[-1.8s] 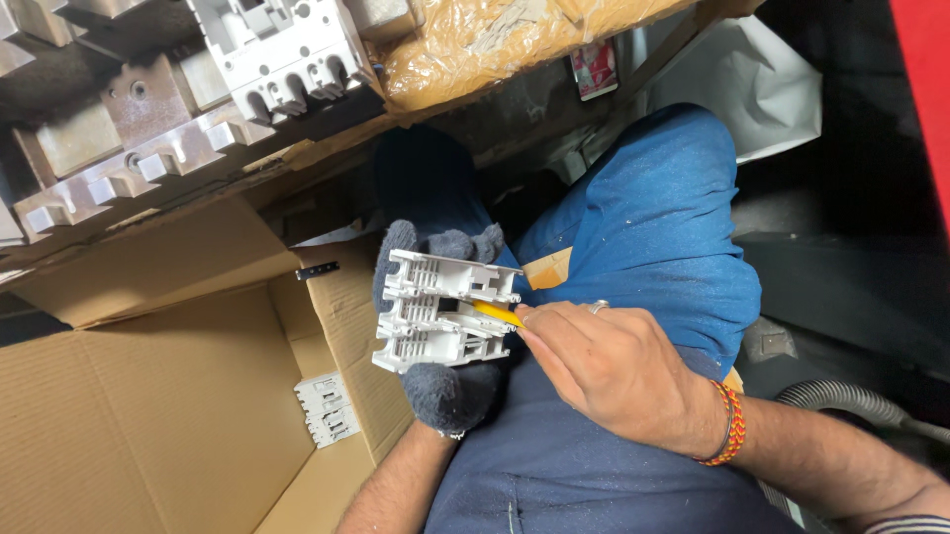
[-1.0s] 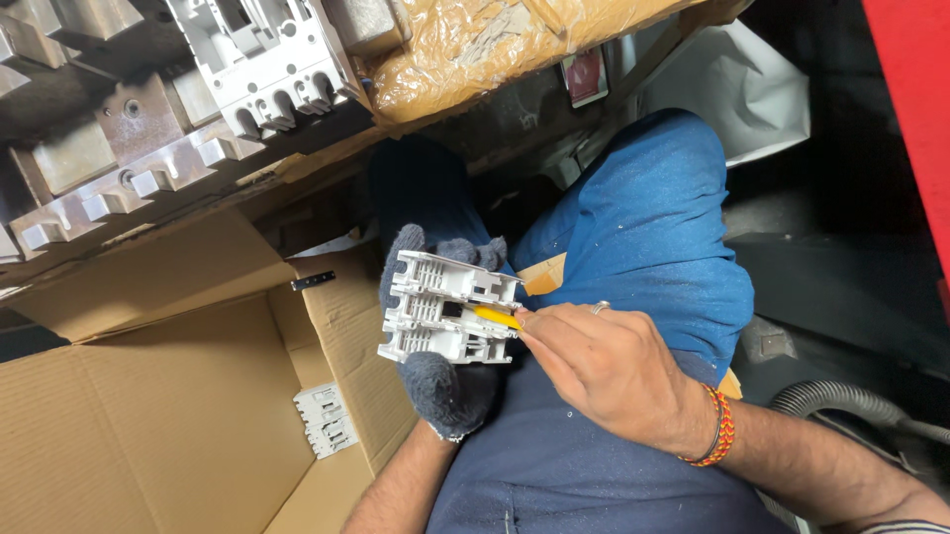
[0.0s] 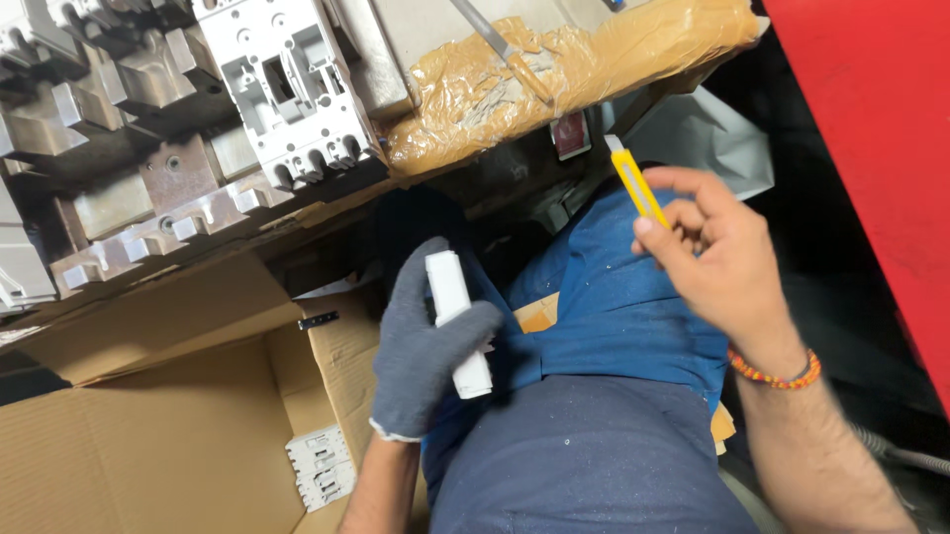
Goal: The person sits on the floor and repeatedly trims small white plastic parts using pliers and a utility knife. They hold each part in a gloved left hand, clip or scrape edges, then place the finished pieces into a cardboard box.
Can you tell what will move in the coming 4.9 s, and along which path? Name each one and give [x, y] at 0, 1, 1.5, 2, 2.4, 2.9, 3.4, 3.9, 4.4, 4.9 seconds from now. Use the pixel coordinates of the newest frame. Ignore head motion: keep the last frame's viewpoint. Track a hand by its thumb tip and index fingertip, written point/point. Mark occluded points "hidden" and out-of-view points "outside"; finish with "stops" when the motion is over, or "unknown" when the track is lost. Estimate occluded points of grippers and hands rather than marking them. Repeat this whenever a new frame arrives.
white plastic breaker housing: [459, 323] [431, 312] [348, 341] [0, 202] [95, 142] [57, 132] [60, 153] [63, 175] [66, 197] [66, 197]
yellow utility knife: [640, 190] [529, 25] stops
white plastic breaker housing: [282, 86] [282, 86] [282, 86] [282, 86] [282, 86] [282, 86] [282, 86] [282, 86] [273, 68] [328, 214]
left hand: [487, 314]/[435, 245] [389, 299]/[451, 230] [365, 308]/[294, 252] [103, 186]/outside [147, 134]/[25, 86] [149, 123]/[35, 114] [188, 146]/[90, 112] [245, 102]/[194, 141] [209, 50]/[226, 78] [307, 219]/[303, 237]
right hand: [641, 227]/[646, 186] [566, 207]/[564, 196] [497, 295]/[498, 281] [498, 281]/[499, 269] [499, 279]/[501, 269] [495, 283]/[498, 272] [491, 287]/[495, 275] [489, 285]/[493, 274] [488, 282]/[492, 273] [496, 279]/[498, 268]

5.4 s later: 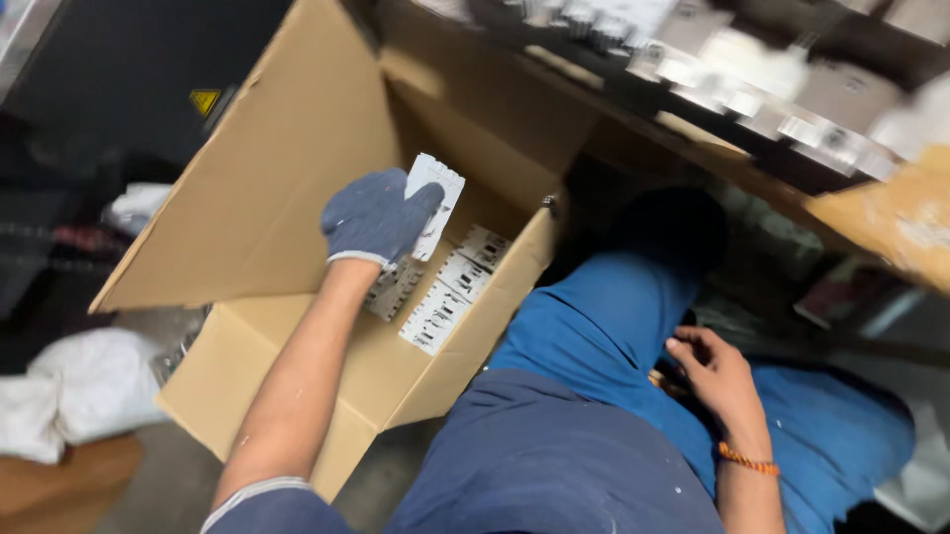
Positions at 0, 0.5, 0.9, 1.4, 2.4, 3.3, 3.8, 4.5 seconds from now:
white plastic breaker housing: [430, 200] [444, 236] [503, 235] [510, 240] [495, 233] [453, 243] [446, 256] [498, 221]
left hand: [433, 193]/[403, 208] [432, 217]/[429, 245] [495, 209]/[488, 222] [499, 209]/[487, 197] [487, 214]/[488, 193] [479, 213]/[454, 214] [478, 239]/[461, 249] [462, 246]/[459, 232]
right hand: [668, 344]/[674, 335] [681, 357]/[679, 359] [679, 364]/[675, 355] [669, 363]/[666, 348] [661, 361]/[660, 347] [634, 350]/[642, 344] [636, 349]/[643, 344] [667, 365]/[670, 358]

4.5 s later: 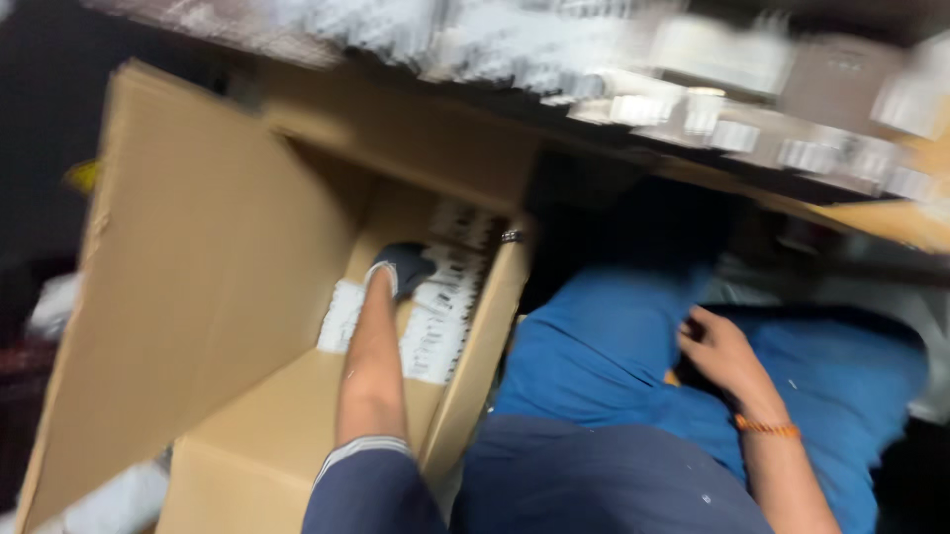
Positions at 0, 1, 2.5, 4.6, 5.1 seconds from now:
left hand: [436, 265]/[428, 248] [448, 249]/[427, 237] outside unknown
right hand: [676, 337]/[677, 327] [646, 334]/[652, 323] [697, 352]/[712, 340] unknown

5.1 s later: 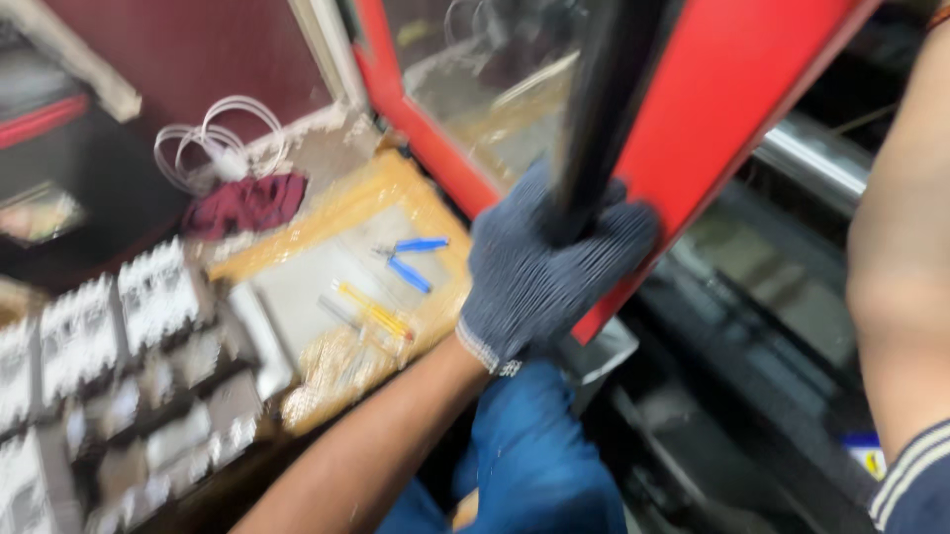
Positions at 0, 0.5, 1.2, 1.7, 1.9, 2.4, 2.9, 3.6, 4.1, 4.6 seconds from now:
yellow utility knife: [374, 311] [374, 311] [374, 311] [374, 311] [374, 311] [374, 311] [374, 311] [374, 311] [343, 283] [378, 323]
white plastic housing with sprue: hidden [751, 419] [454, 532] [465, 531] [470, 528] [463, 526] [432, 496] [391, 504] [395, 494] [393, 506]
red sliding machine door with window and black handle: [594, 104] [516, 200] [518, 229] [642, 297] [674, 346] [601, 333] stops
left hand: [645, 225]/[605, 191] [611, 355]/[561, 238] outside/[459, 503] outside/[472, 506] outside/[477, 507] outside/[468, 497] [407, 502]/[402, 452] [343, 500]/[369, 473] [355, 497]/[375, 464] [345, 498]/[371, 473]

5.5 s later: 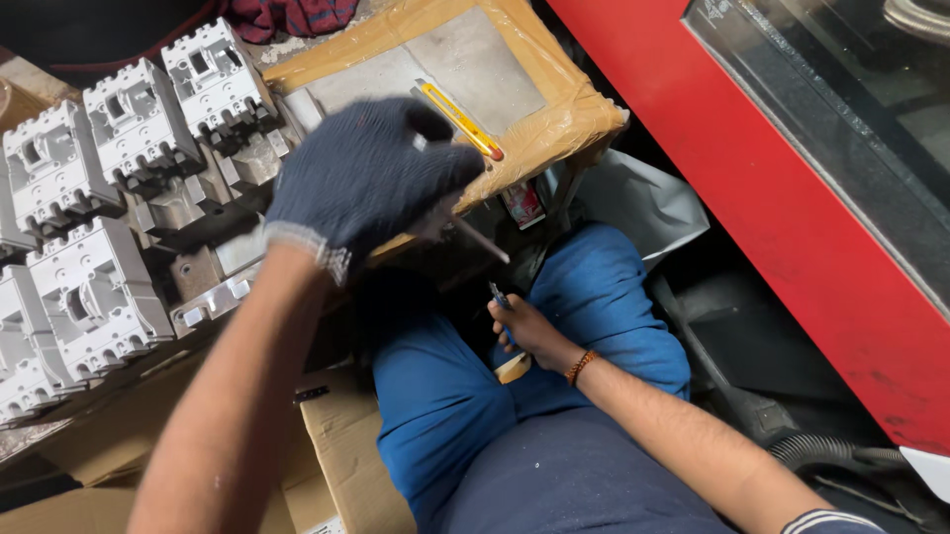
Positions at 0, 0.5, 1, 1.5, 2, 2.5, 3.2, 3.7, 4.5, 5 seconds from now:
white plastic housing with sprue: [430, 208] [427, 180] stops
blue-handled cutting pliers: [502, 309] [490, 312] [500, 240] [476, 221] [480, 222] [484, 315] [477, 328] stops
left hand: [468, 166]/[434, 159] [480, 98]/[434, 132] [461, 99]/[456, 93] [468, 110]/[457, 103] [486, 98]/[437, 115] [480, 95]/[435, 113] [476, 91]/[432, 113] [475, 94]/[435, 109] [475, 101]/[438, 98] [479, 130]/[430, 105]
right hand: [491, 305]/[497, 317] [480, 330]/[484, 312] [494, 269]/[502, 207] [482, 245]/[482, 184] [487, 244]/[485, 196] [474, 338]/[481, 315] [469, 355]/[478, 332] [470, 358]/[477, 331] [467, 359]/[480, 336] [462, 356]/[481, 342]

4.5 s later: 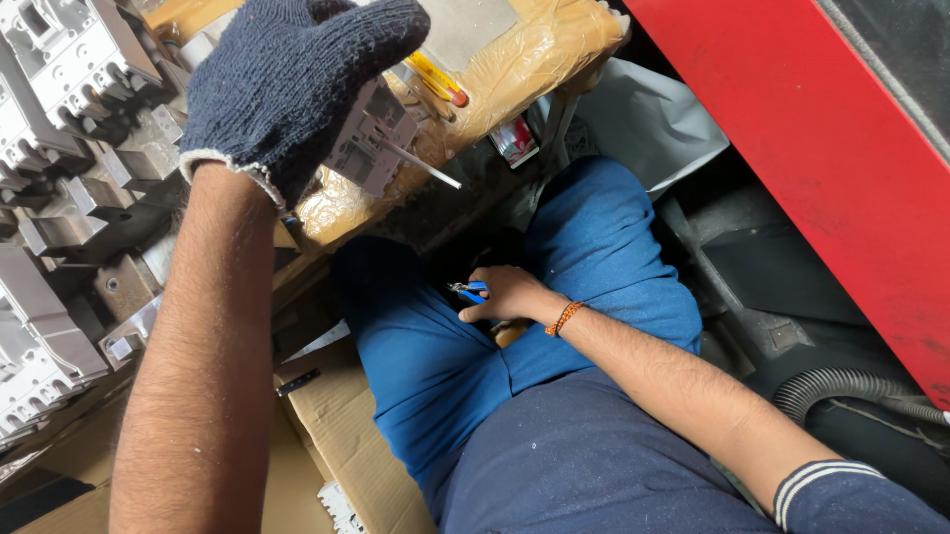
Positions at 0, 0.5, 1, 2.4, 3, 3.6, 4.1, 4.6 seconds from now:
white plastic housing with sprue: [368, 138] [368, 144] [369, 136] [355, 90] [379, 136] stops
blue-handled cutting pliers: [472, 291] [471, 291] [470, 283] [470, 283] [472, 286] [475, 286] [484, 265] [468, 188]
left hand: [410, 33]/[369, 30] [424, 73]/[362, 40] [392, 58]/outside [360, 78]/outside [422, 67]/[363, 55] [434, 50]/[372, 35] [439, 39]/[386, 48] [438, 39]/[392, 59]
right hand: [464, 319]/[477, 291] [458, 317]/[479, 298] [457, 307]/[476, 288] [457, 310]/[474, 287] [456, 309]/[479, 294] [461, 309]/[474, 293] [471, 292]/[473, 242] [453, 220]/[458, 139]

